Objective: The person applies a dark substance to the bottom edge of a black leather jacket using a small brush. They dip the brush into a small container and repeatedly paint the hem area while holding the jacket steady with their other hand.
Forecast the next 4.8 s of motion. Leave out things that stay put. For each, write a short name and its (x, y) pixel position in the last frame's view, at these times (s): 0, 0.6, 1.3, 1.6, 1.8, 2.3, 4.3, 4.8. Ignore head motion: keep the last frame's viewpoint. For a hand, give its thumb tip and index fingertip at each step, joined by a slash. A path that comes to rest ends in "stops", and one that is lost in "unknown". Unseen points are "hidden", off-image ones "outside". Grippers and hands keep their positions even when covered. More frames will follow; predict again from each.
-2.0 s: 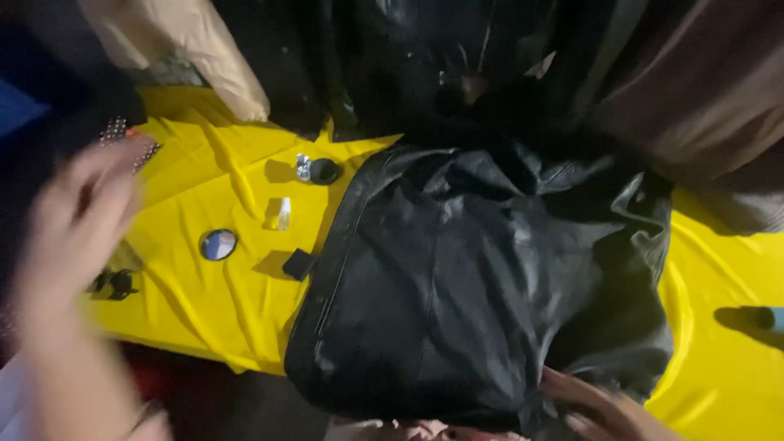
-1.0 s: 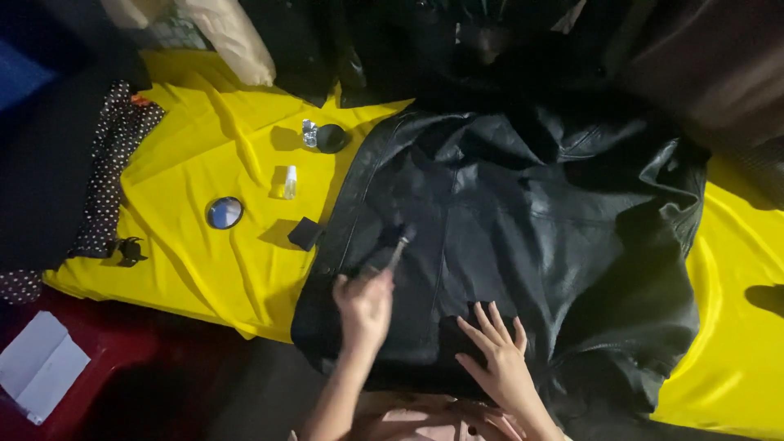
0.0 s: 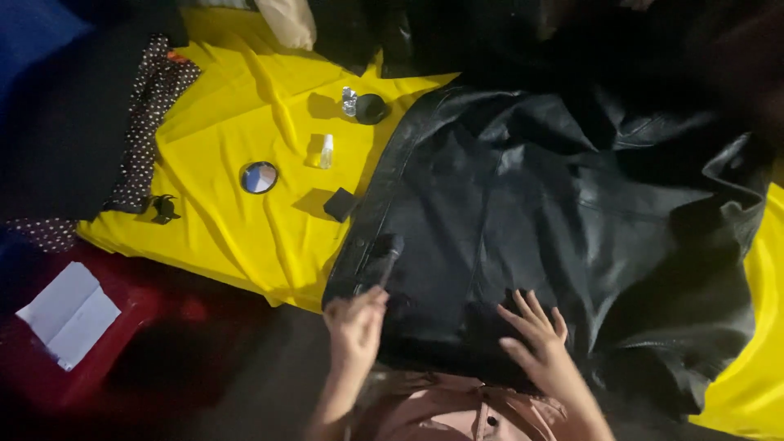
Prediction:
black leather jacket: (545, 233) (542, 243) (576, 257) (660, 273) (650, 265) (590, 229) (548, 140) (660, 15)
small brush: (386, 272) (424, 337) (422, 306) (456, 291) (450, 205) hidden hidden hidden
left hand: (376, 310)/(383, 307) (499, 369)/(495, 325) (504, 323)/(512, 307) (573, 323)/(574, 301) (573, 186)/(569, 175) (602, 354)/(605, 303) outside outside
right hand: (510, 342)/(505, 308) (733, 386)/(716, 380) outside outside outside (724, 250)/(713, 236) outside unknown

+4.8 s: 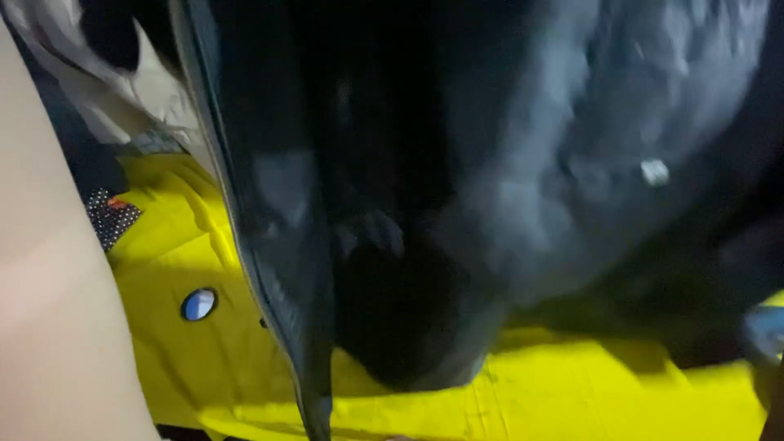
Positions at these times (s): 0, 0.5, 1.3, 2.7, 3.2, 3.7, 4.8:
black leather jacket: (453, 172) (477, 83) (464, 269) (460, 245) (444, 250) (435, 238) (451, 235)
small brush: hidden hidden (273, 350) (288, 415) (283, 417) (290, 387) (195, 363)
left hand: (297, 68)/(298, 47) (303, 117)/(315, 104) (364, 331)/(358, 304) (342, 395)/(350, 360) (334, 393)/(358, 354) (353, 364)/(356, 350) (261, 320)/(248, 303)

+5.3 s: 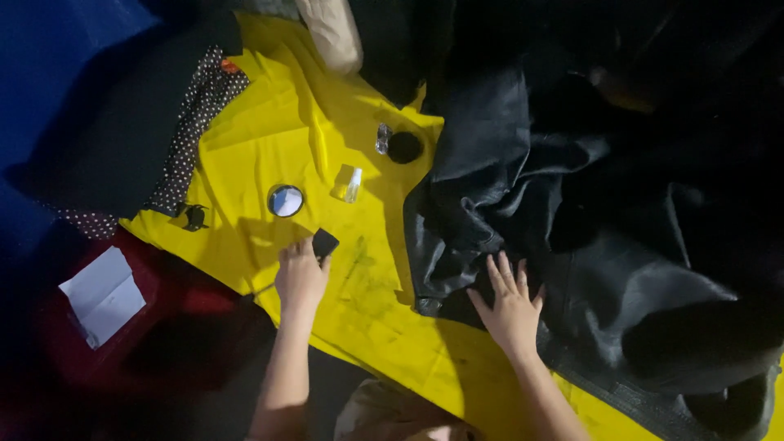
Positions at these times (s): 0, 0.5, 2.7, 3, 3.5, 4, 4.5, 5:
black leather jacket: (594, 233) (600, 244) (593, 232) (599, 237) (582, 242) (590, 238) (590, 269) (583, 281)
small brush: (266, 289) (344, 153) (376, 282) (375, 287) (324, 272) (365, 218) (376, 219) (371, 234)
round polish tin with foil flap: (404, 147) (406, 146) (383, 205) stops
left hand: (327, 258)/(309, 242) (398, 159)/(401, 157) (422, 326)/(435, 310) (424, 323)/(445, 318) (298, 279)/(315, 267) (354, 225)/(361, 227) (369, 217)/(373, 223) (375, 236)/(377, 235)
right hand: (471, 292)/(489, 257) (470, 292)/(487, 256) outside (590, 365)/(583, 351) (579, 317)/(582, 297) stops

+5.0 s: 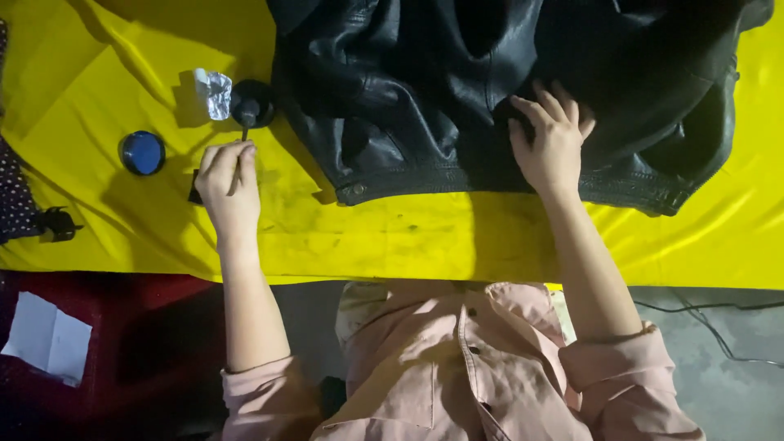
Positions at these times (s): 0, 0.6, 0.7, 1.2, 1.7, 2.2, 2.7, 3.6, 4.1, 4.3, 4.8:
black leather jacket: (502, 80) (513, 54) (512, 56) (519, 57) (517, 51) (514, 54) (510, 59) (511, 53) (510, 57) (514, 59) (506, 59)
small brush: (243, 145) (405, 205) (389, 200) (425, 209) (435, 207) (402, 210) (378, 216) (413, 220) (374, 208) (365, 216) (365, 213)
left hand: (249, 144)/(250, 143) (405, 240)/(409, 223) (382, 225)/(387, 229) (430, 249)/(436, 240) (439, 252)/(446, 239) (396, 246)/(408, 237) (374, 247)/(380, 234) (420, 266)/(423, 247) (370, 231)/(380, 216) (363, 234)/(372, 223) (373, 218)/(383, 209)

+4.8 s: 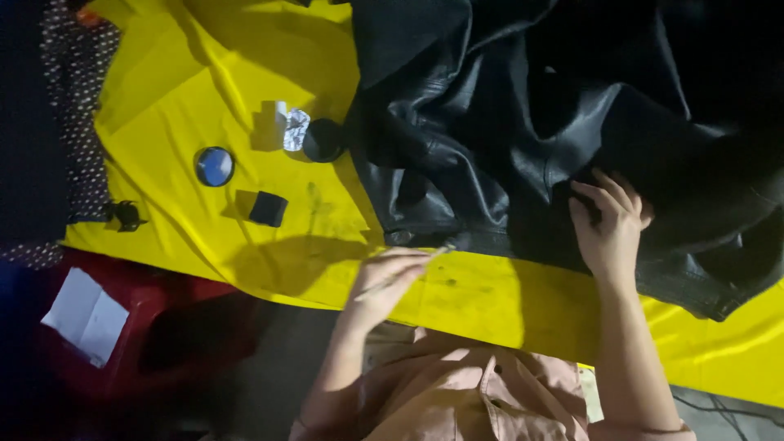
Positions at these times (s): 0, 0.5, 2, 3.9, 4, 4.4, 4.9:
black leather jacket: (570, 141) (578, 144) (579, 140) (521, 105) (520, 107) (514, 92) (541, 118)
small brush: (414, 266) (414, 259) (448, 247) hidden hidden hidden (412, 237)
left hand: (421, 272)/(431, 265) (420, 265)/(429, 262) (464, 250)/(470, 250) unknown
right hand: (577, 201)/(574, 188) (492, 256)/(482, 229) (491, 258)/(480, 222) (485, 246)/(485, 240) (474, 246)/(482, 243) (472, 244)/(474, 241) (474, 256)/(477, 245)

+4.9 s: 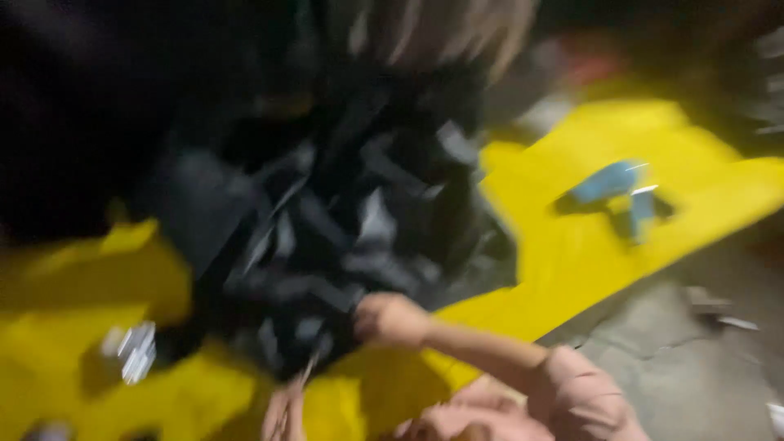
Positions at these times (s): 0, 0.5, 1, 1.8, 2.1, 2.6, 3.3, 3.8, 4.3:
black leather jacket: (343, 227) (369, 231) (373, 234) (368, 230) (366, 228) (374, 232) (381, 234) stops
small brush: (306, 371) (318, 396) (345, 367) (238, 412) (253, 380) stops
black square sponge: outside outside outside outside outside (149, 433) (352, 339) (356, 324) (333, 341)
left hand: (295, 413)/(300, 399) (320, 392)/(324, 381) (352, 356)/(356, 347) (261, 407)/(250, 389) (204, 435)/(187, 404) (177, 412)/(148, 411) (372, 336)/(370, 338) (373, 330)/(368, 325) (354, 342)/(342, 328)
right hand: (362, 347)/(359, 337) (388, 371)/(376, 344) (382, 366)/(373, 340) (386, 371)/(374, 352) (385, 368)/(373, 352) (387, 371)/(374, 343) (388, 368)/(376, 342) (392, 371)/(380, 343) (391, 359)/(382, 332)

